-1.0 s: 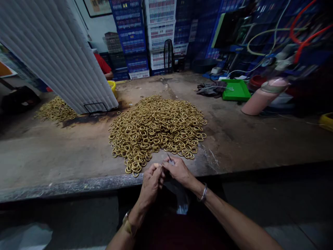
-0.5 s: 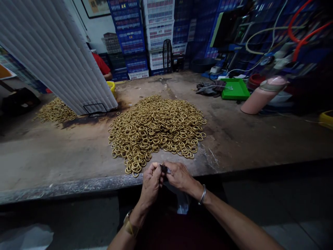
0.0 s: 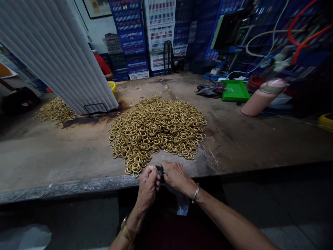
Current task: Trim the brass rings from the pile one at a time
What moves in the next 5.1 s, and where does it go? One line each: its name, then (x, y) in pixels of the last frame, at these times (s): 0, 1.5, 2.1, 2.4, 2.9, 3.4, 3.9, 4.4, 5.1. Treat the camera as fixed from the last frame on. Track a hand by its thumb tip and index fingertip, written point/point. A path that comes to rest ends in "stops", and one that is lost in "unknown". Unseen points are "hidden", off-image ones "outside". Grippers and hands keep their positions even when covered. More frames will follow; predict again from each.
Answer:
small dark trimming blade: (161, 171) (169, 159) (167, 158) (170, 155) (164, 165) (170, 153) (168, 155) (170, 159) (170, 158)
handful of brass rings: (156, 169) (159, 160) (158, 162) (159, 163) (158, 165) (158, 168) (156, 170) (158, 167) (159, 165)
left hand: (157, 169)/(158, 175) (157, 160)/(159, 164) (159, 162)/(161, 167) (158, 162)/(159, 166) (159, 162)/(158, 166) (158, 163)/(158, 166) (155, 162)/(156, 166) (159, 162)/(159, 164) (160, 165)/(161, 168)
right hand: (166, 170)/(163, 168) (164, 158)/(163, 160) (160, 159)/(160, 163) (164, 157)/(164, 163) (165, 167)/(163, 167) (163, 157)/(164, 162) (162, 161)/(163, 162) (162, 159)/(163, 161) (165, 158)/(166, 162)

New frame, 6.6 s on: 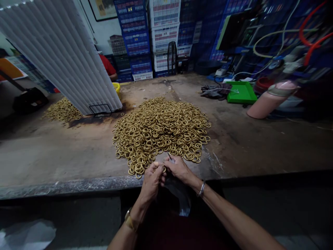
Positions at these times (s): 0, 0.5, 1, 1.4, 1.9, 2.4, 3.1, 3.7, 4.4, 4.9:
small dark trimming blade: (171, 158) (173, 161) (167, 168) (168, 158) (169, 158) (170, 164) (171, 161) (171, 160) (167, 173) (165, 159)
handful of brass rings: (163, 169) (163, 169) (161, 171) (162, 171) (160, 172) (159, 172) (160, 170) (159, 180) (158, 182) (169, 198)
left hand: (163, 165)/(164, 167) (162, 166)/(162, 168) (162, 166)/(163, 170) (164, 172)/(165, 176) (160, 169)/(162, 173) (157, 165)/(158, 167) (161, 166)/(161, 168) (163, 170)/(163, 172) (161, 169)/(159, 174) (169, 191)/(170, 197)
right hand: (164, 162)/(166, 166) (167, 161)/(168, 166) (169, 171)/(167, 174) (171, 163)/(169, 164) (161, 163)/(163, 171) (163, 166)/(165, 169) (163, 165)/(167, 168) (162, 165)/(164, 169) (170, 174)/(167, 177) (164, 161)/(161, 158)

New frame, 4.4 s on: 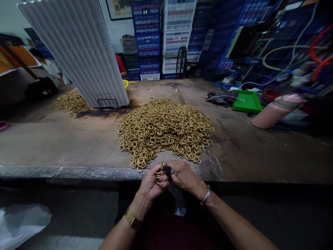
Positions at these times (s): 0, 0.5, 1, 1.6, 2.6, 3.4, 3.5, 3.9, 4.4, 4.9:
small dark trimming blade: (168, 169) (167, 157) (155, 154) (173, 158) (175, 160) (161, 154) (157, 154) (155, 154) (175, 157) (174, 160)
handful of brass rings: (159, 176) (167, 194) hidden hidden hidden hidden hidden hidden hidden hidden
brass ring: hidden hidden hidden (164, 165) (165, 165) (145, 167) (136, 167) (145, 169) (155, 171) hidden
left hand: (163, 164)/(161, 169) (168, 187)/(168, 193) (172, 191)/(172, 192) (165, 166)/(166, 161) (163, 164)/(164, 170) (150, 167)/(150, 171) (140, 166)/(140, 169) (141, 159)/(142, 162) (154, 160)/(156, 163) (164, 163)/(163, 169)
right hand: (171, 171)/(168, 173) (166, 158)/(163, 156) (156, 155)/(155, 155) (167, 167)/(169, 167) (168, 161)/(168, 164) (163, 158)/(159, 154) (159, 157)/(155, 153) (157, 155)/(155, 155) (167, 158)/(167, 160) (166, 162)/(166, 166)

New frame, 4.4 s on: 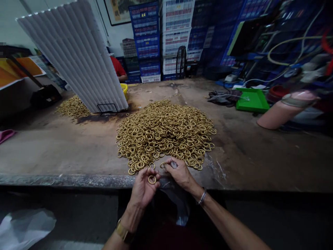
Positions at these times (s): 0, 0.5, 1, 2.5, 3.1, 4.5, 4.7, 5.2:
small dark trimming blade: (173, 164) (172, 167) (173, 164) (164, 169) (170, 166) (163, 166) (155, 161) (152, 156)
brass ring: (163, 165) (162, 172) (162, 173) (157, 172) (161, 174) (159, 179) (151, 180) hidden
left hand: (150, 168)/(152, 171) (161, 171)/(160, 177) (160, 173)/(161, 179) (155, 171)/(156, 173) (161, 174)/(163, 180) (157, 180)/(158, 186) (150, 178)/(152, 183) (145, 175)/(148, 180)
right hand: (165, 165)/(165, 167) (164, 170)/(164, 174) (166, 168)/(166, 172) (161, 171)/(160, 169) (162, 170)/(164, 173) (166, 170)/(163, 169) (154, 162)/(152, 158) (151, 158)/(150, 157)

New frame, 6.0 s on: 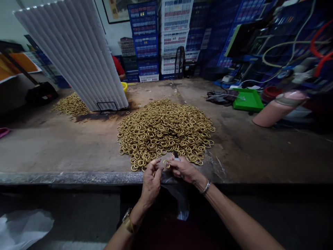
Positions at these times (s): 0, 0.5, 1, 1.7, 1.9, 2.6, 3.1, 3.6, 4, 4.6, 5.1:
small dark trimming blade: (176, 156) (174, 160) (173, 163) (169, 170) (168, 170) (168, 165) (163, 153) (171, 160) (173, 161) stops
brass ring: (167, 165) (165, 169) (163, 168) (164, 169) (163, 169) (164, 173) hidden hidden hidden hidden hidden
brass ring: hidden hidden hidden hidden hidden hidden hidden (167, 162) (163, 164) (165, 165) (167, 171)
left hand: (162, 168)/(161, 160) (164, 171)/(167, 169) (166, 169)/(165, 174) (164, 167)/(164, 174) (166, 168)/(164, 174) (163, 173)/(163, 179) (154, 170)/(157, 169) (158, 163)/(158, 162) (163, 163)/(163, 168) (166, 164)/(166, 170) (166, 171)/(166, 177)
right hand: (167, 163)/(171, 164) (168, 166)/(169, 167) (166, 165)/(168, 168) (169, 172)/(168, 175) (170, 174)/(168, 176) (171, 169)/(167, 168) (164, 156)/(164, 153) (168, 163)/(167, 165) (167, 165)/(167, 167) (167, 163)/(168, 166) (169, 166)/(170, 169)

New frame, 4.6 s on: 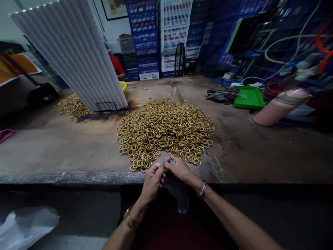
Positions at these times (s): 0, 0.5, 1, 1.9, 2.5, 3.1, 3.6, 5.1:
small dark trimming blade: (172, 161) (173, 162) (168, 176) (157, 150) (173, 155) (176, 158) (174, 162) (168, 168)
brass ring: (163, 166) (165, 172) (164, 174) hidden hidden hidden hidden hidden
brass ring: hidden hidden hidden hidden (164, 165) (168, 170) (166, 169) (165, 174)
left hand: (163, 165)/(164, 171) (164, 172)/(164, 177) (164, 173)/(164, 177) (152, 174)/(154, 175) (161, 168)/(161, 162) (168, 171)/(170, 170) (166, 168)/(167, 174) (166, 174)/(166, 181)
right hand: (165, 163)/(166, 166) (167, 166)/(168, 169) (169, 177)/(167, 179) (159, 153)/(160, 152) (166, 162)/(166, 161) (169, 165)/(170, 166) (167, 165)/(169, 170) (172, 172)/(169, 171)

